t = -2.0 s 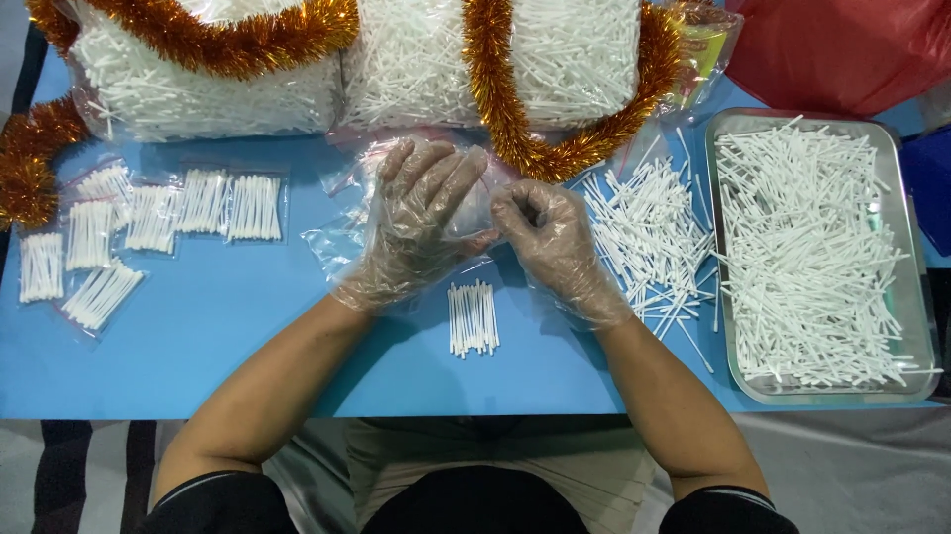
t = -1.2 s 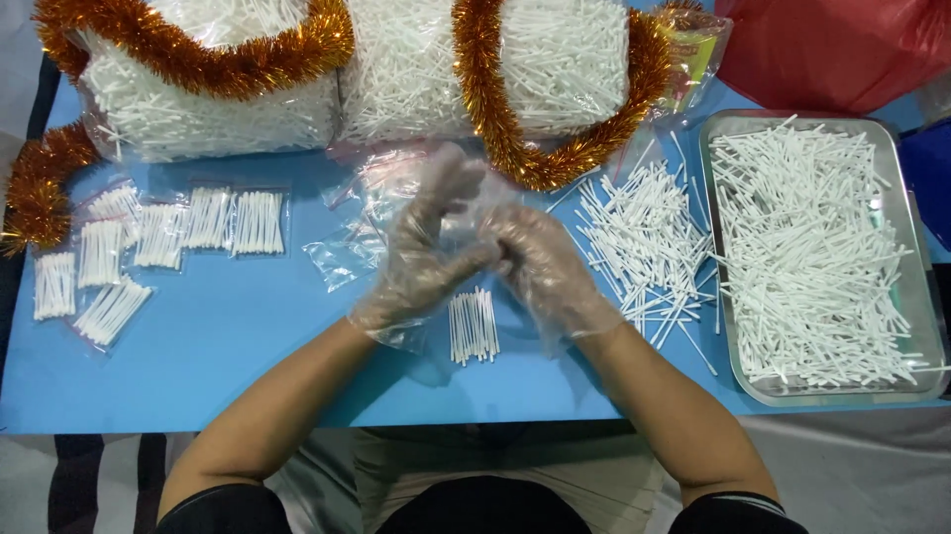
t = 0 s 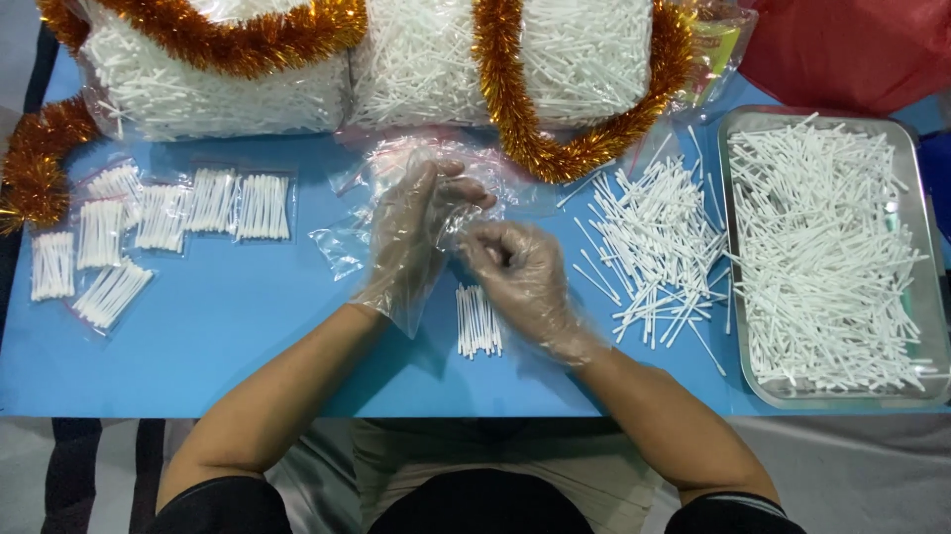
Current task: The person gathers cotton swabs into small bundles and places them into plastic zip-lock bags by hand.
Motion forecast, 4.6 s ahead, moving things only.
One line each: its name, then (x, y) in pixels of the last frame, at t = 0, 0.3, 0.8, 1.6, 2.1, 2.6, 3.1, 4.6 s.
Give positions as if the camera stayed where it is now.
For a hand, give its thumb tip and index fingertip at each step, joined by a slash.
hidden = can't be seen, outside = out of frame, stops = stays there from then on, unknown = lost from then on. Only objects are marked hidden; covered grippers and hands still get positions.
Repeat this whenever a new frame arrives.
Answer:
small clear zip-lock bag: (458, 220) (452, 212) (467, 213) (470, 206) (475, 208) (458, 216) (447, 213) (424, 212)
left hand: (427, 163)/(463, 165) (430, 161)/(462, 161) (433, 171)/(468, 189) (438, 173)/(475, 163) (490, 221)/(477, 132) (432, 169)/(471, 175) (410, 159)/(456, 184) (380, 154)/(429, 190)
right hand: (460, 243)/(460, 244) (474, 248)/(448, 219) (484, 238)/(453, 245) (508, 233)/(477, 216) (495, 219)/(497, 236) (477, 221)/(475, 235) (482, 267)/(445, 234) (478, 333)/(512, 313)

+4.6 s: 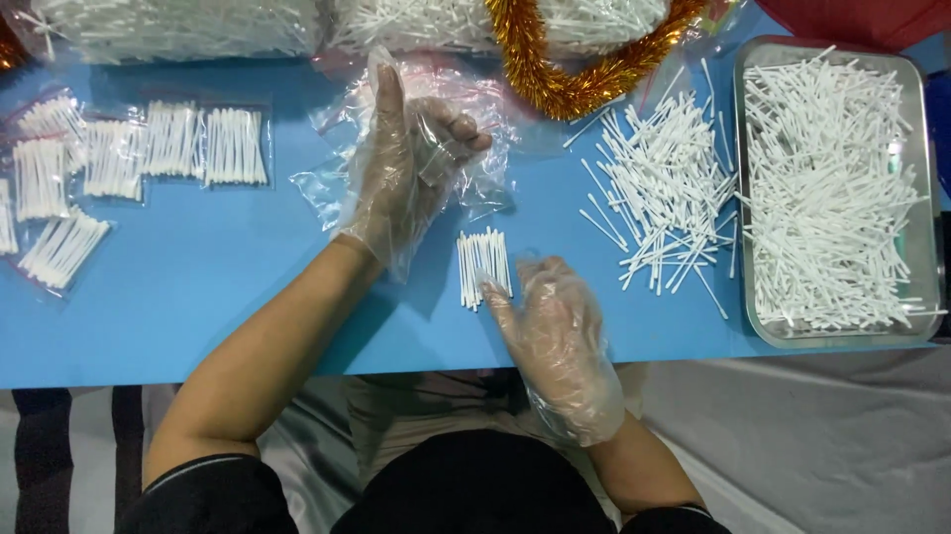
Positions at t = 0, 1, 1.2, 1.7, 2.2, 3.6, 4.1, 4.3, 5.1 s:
small clear zip-lock bag: (434, 148) (431, 156) (438, 157) (461, 154) (458, 149) (478, 153) (469, 151) (475, 151) (465, 155)
bundle of white cotton swabs: (484, 268) (493, 242) (505, 219) (489, 167) (489, 166) (486, 156) (476, 153) (484, 155) (468, 155)
left hand: (383, 77)/(437, 123) (386, 83)/(443, 126) (383, 79)/(450, 124) (457, 97)/(490, 125) (460, 111)/(483, 101) (471, 125)/(502, 128) (512, 143)/(534, 139) (515, 151)/(540, 155) (443, 117)/(487, 114)
right hand: (491, 282)/(526, 260) (504, 258)/(501, 262) (504, 241)/(506, 239) (491, 172)/(494, 187) (466, 170)/(476, 161) (497, 184)/(521, 168) (493, 172)/(539, 131) (500, 181)/(509, 160) (510, 280)/(548, 263)

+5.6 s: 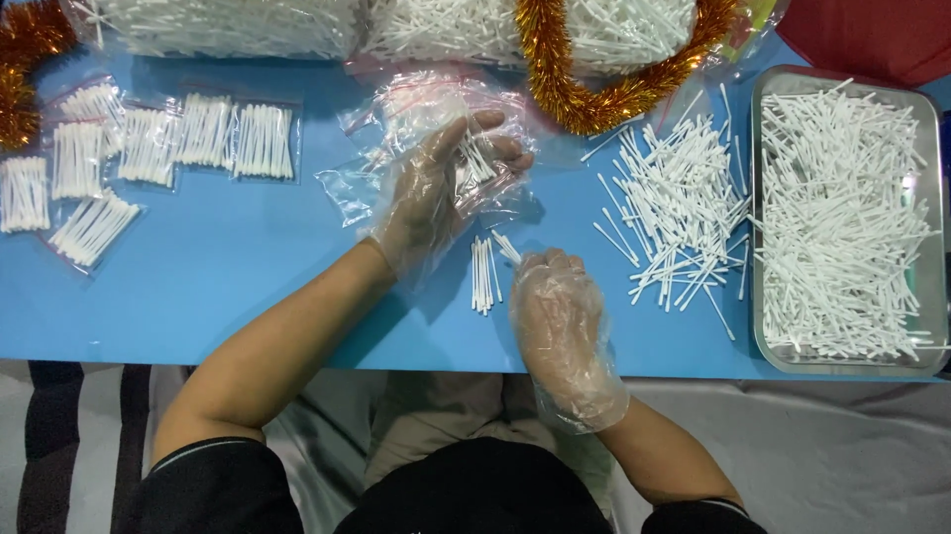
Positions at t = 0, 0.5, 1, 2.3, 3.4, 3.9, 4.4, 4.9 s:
small clear zip-lock bag: (473, 156) (470, 154) (463, 152) (457, 167) stops
bundle of white cotton swabs: (475, 157) (472, 156) (465, 152) (459, 167) stops
left hand: (456, 116)/(495, 117) (449, 118)/(489, 117) (424, 110)/(491, 118) (405, 120)/(486, 127) (414, 125)/(496, 138) (405, 126)/(483, 136) stops
right hand: (514, 266)/(530, 286) (529, 255)/(535, 255) (501, 242)/(492, 260) (490, 258)/(498, 216) (474, 233)/(474, 221) (483, 294)/(524, 273) (495, 274)/(520, 290) (513, 254)/(518, 264)

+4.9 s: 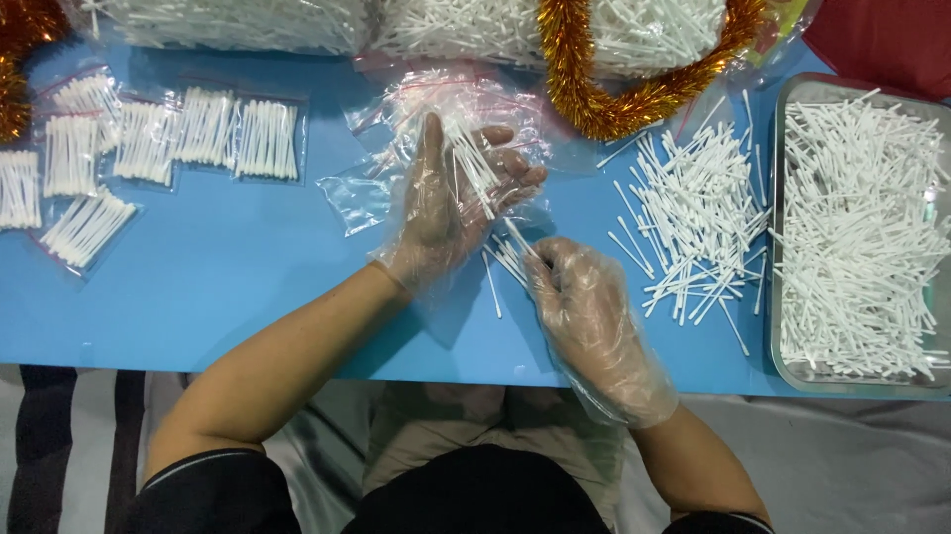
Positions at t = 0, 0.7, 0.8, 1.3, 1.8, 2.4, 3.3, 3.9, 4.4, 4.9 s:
small clear zip-lock bag: (468, 160) (462, 164) (462, 164) (466, 158) (467, 164) (471, 166) (475, 170) (483, 174) (471, 164) (470, 162)
bundle of white cotton swabs: (471, 165) (467, 174) (467, 174) (472, 167) (475, 173) (478, 173) (479, 175) (487, 178) (475, 167) (473, 165)
left hand: (418, 114)/(501, 130) (400, 121)/(500, 129) (402, 123)/(503, 128) (411, 121)/(499, 122) (417, 128)/(506, 136) (418, 127)/(505, 138) (429, 126)/(517, 140) (439, 130)/(524, 147) (426, 124)/(506, 139) (424, 125)/(502, 141)
right hand: (527, 254)/(530, 264) (514, 234)/(513, 252) (512, 231)/(514, 247) (505, 228)/(500, 246) (506, 235)/(516, 221) (502, 229)/(519, 204) (491, 228)/(509, 231) (498, 228)/(536, 230) (511, 266)/(544, 253) (516, 277)/(536, 290)

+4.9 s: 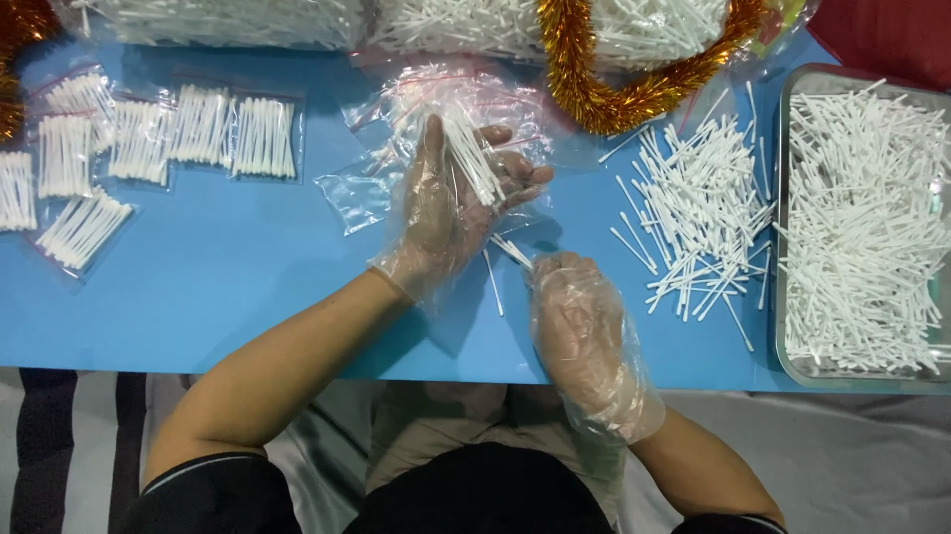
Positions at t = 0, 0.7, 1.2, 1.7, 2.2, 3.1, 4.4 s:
left hand: (421, 114)/(500, 131) (405, 118)/(496, 127) (410, 128)/(504, 129) (415, 129)/(510, 137) (420, 118)/(516, 127) (412, 108)/(497, 120) (444, 117)/(508, 121)
right hand: (515, 270)/(535, 283) (515, 240)/(533, 258) (488, 211)/(495, 216) (487, 253)/(479, 243) (482, 241)/(492, 224) (514, 276)/(538, 294) (493, 187)/(506, 190)

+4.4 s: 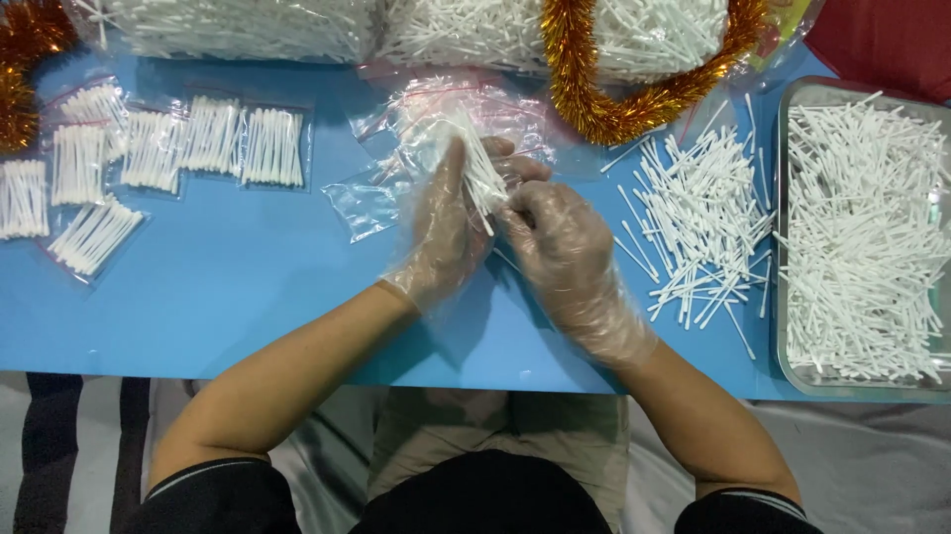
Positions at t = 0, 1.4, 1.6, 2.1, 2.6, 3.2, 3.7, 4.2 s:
small clear zip-lock bag: (473, 163) (454, 162) (462, 159) (457, 155) (466, 156) (525, 144) (576, 228) (570, 222)
bundle of white cotton swabs: (477, 168) (458, 165) (467, 162) (462, 158) (471, 159) (533, 144) (581, 222) (573, 219)
left hand: (447, 135)/(507, 139) (439, 138)/(474, 134) (452, 156)/(495, 131) (436, 133)/(489, 126) (464, 119)/(493, 123) (491, 220)/(490, 163) (579, 230)/(580, 218) (559, 230)/(568, 215)
right hand: (492, 201)/(505, 203) (546, 263)/(550, 258) (537, 248)/(539, 244) (539, 228)/(539, 227) (502, 194)/(502, 185) (564, 184)/(578, 177) (615, 204)/(618, 181) (611, 213)/(600, 155)

